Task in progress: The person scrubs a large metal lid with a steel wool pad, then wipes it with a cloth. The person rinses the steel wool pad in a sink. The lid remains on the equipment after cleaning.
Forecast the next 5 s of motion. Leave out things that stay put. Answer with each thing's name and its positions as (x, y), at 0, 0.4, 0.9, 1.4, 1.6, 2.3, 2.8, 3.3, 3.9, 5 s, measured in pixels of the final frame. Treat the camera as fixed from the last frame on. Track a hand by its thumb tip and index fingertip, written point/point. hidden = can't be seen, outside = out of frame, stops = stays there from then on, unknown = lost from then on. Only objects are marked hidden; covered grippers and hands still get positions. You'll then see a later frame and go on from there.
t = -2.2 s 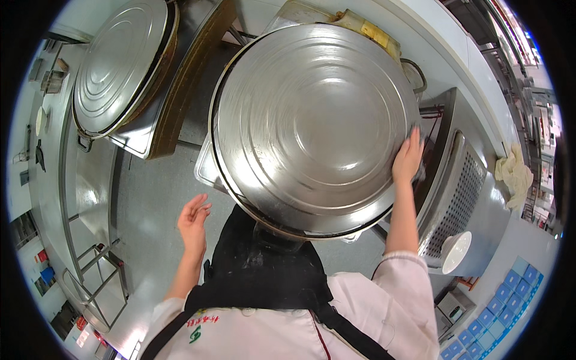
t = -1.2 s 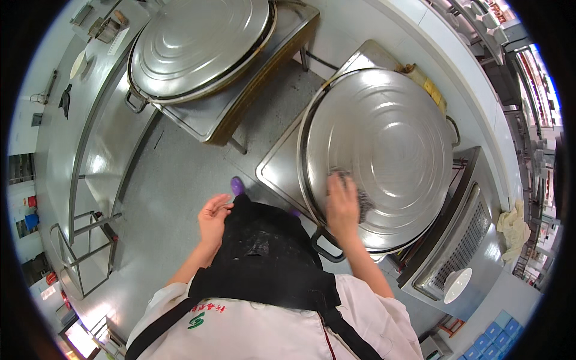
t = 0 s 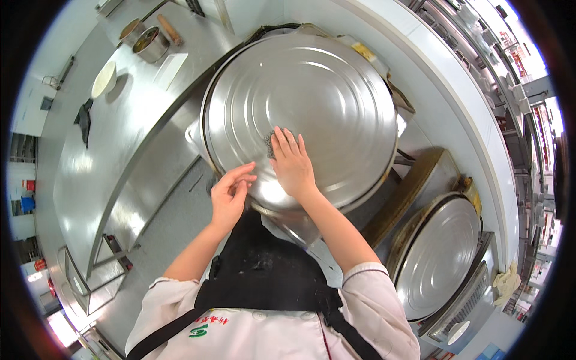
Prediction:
steel wool pad: (283, 151) (348, 141) (350, 131) (359, 118) (361, 146) (253, 149) (286, 87) (341, 74) (323, 191) (384, 164)
left hand: (242, 181)/(249, 166) (204, 131)/(210, 119) (199, 138)/(205, 127) (187, 149)/(192, 139) (183, 156)/(187, 147) (183, 160)/(186, 151) (177, 158)/(180, 148) (171, 179)/(173, 172) (193, 166)/(196, 158) (193, 174)/(197, 168)
right hand: (275, 155)/(275, 133) (344, 132)/(360, 116) (345, 118)/(363, 105) (357, 98)/(374, 92) (367, 124)/(390, 125) (244, 150)/(244, 127) (275, 89)/(278, 74) (336, 54)/(351, 48) (317, 192)/(322, 168) (384, 155)/(401, 144)

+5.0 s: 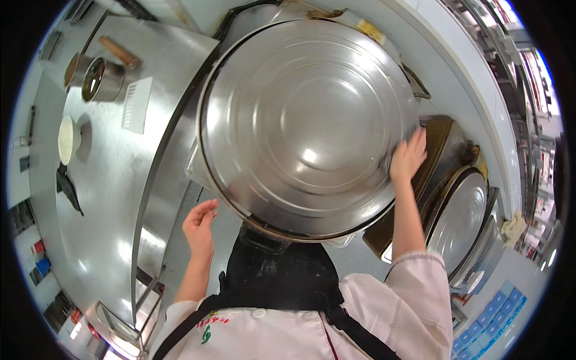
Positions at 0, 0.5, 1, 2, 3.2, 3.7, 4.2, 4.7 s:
steel wool pad: (400, 151) (230, 105) (314, 192) (233, 103) (236, 179) (291, 83) (248, 119) (369, 92)
left hand: (207, 212)/(209, 204) (179, 235)/(178, 226) (198, 237)/(198, 228) (192, 232)/(192, 222) (207, 231)/(201, 212) (205, 229)/(199, 211) (207, 235)/(202, 219) (216, 235)/(217, 223)
right hand: (400, 142)/(416, 128) (230, 95)/(226, 69) (301, 196)/(309, 168) (225, 98)/(225, 72) (238, 182)/(220, 168) (288, 81)/(289, 60) (248, 117)/(243, 95) (370, 88)/(373, 70)

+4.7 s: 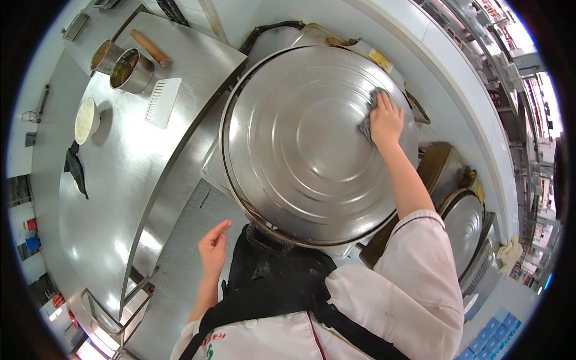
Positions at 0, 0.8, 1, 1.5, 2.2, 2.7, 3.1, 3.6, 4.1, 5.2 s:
steel wool pad: (374, 115) (277, 111) (348, 90) (270, 191) (296, 221) (313, 231) (309, 222) (307, 229) (328, 225) (401, 180)
left hand: (223, 234)/(225, 222) (197, 231)/(199, 218) (206, 242)/(206, 230) (255, 210)/(260, 190) (283, 221)/(282, 221) (299, 233)/(299, 234) (296, 225)/(297, 226) (299, 231)/(299, 232) (320, 224)/(321, 224) (396, 173)/(397, 173)
right hand: (375, 112)/(379, 95) (275, 115)/(275, 93) (346, 85)/(355, 70) (273, 201)/(264, 192) (298, 223)/(292, 217) (314, 237)/(308, 233) (313, 228)/(307, 225) (313, 237)/(310, 233) (330, 232)/(330, 229) (401, 185)/(403, 178)

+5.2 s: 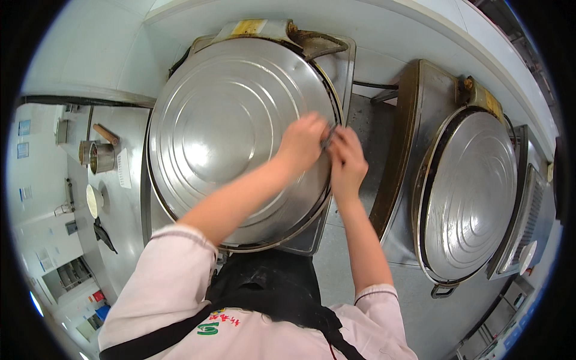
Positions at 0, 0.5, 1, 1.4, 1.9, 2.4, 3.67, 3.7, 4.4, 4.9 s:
steel wool pad: (331, 142) (310, 94) (283, 88) (265, 103) (253, 101) (243, 107) (209, 113) (216, 105) (183, 163) (173, 153)
left hand: (318, 137)/(320, 136) (294, 94)/(294, 94) (260, 93)/(263, 94) (245, 103)/(247, 104) (234, 95)/(237, 95) (225, 109)/(227, 107) (197, 109)/(197, 108) (206, 99)/(207, 99) (173, 167)/(174, 167) (162, 160)/(163, 161)
right hand: (335, 149)/(333, 139) (311, 105)/(304, 90) (273, 100)/(267, 85) (256, 120)/(252, 99) (242, 118)/(241, 91) (229, 124)/(226, 101) (201, 124)/(197, 106) (209, 116)/(205, 98) (179, 171)/(173, 160) (170, 167)/(165, 157)

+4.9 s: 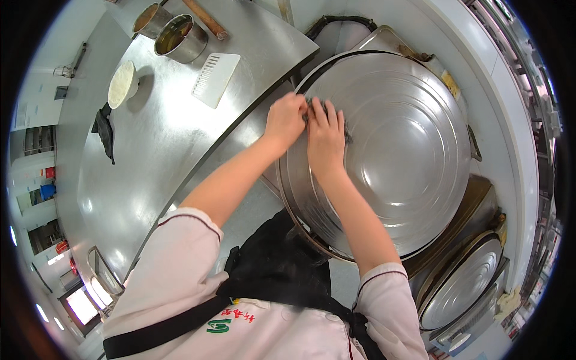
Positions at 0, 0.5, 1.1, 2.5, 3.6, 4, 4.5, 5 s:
steel wool pad: (325, 121) (341, 86) (336, 226) (420, 168) (440, 143) (448, 146) (401, 76) (461, 184)
left hand: (300, 115)/(300, 117) (319, 71)/(319, 73) (311, 219)/(312, 219) (403, 151)/(401, 153) (433, 122)/(432, 123) (439, 127)/(440, 125) (391, 61)/(389, 59) (464, 174)/(464, 172)
right hand: (311, 133)/(311, 117) (326, 90)/(330, 70) (328, 233)/(322, 223) (404, 175)/(415, 156) (424, 140)/(440, 126) (436, 139)/(449, 128) (399, 79)/(401, 66) (458, 182)/(466, 176)

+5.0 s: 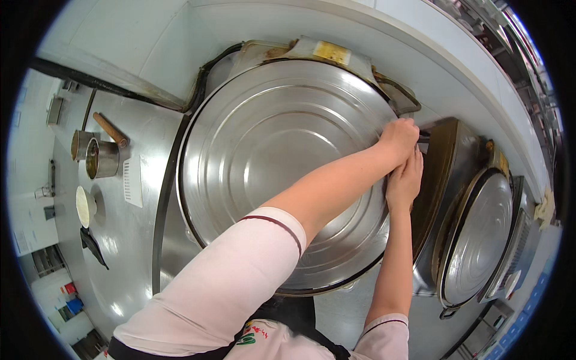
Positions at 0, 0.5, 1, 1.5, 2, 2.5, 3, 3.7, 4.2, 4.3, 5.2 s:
steel wool pad: (408, 153) (264, 90) (219, 220) (351, 228) (326, 213) (312, 242) (322, 239) (356, 142) (352, 138) (348, 137) (253, 105)
left hand: (407, 139)/(407, 137) (242, 82)/(242, 83) (198, 225)/(199, 223) (316, 232)/(314, 219) (309, 245)/(312, 220) (311, 244)/(319, 228) (327, 248)/(340, 232) (362, 170)/(372, 147) (359, 161)/(368, 140) (354, 159)/(362, 138) (266, 116)/(267, 93)
right hand: (400, 155)/(410, 141) (244, 93)/(244, 76) (218, 235)/(205, 220) (368, 221)/(361, 207) (340, 234)/(337, 218) (320, 252)/(325, 233) (339, 256)/(347, 235) (368, 176)/(376, 151) (362, 166)/(370, 140) (359, 165)/(365, 139) (267, 113)/(267, 93)

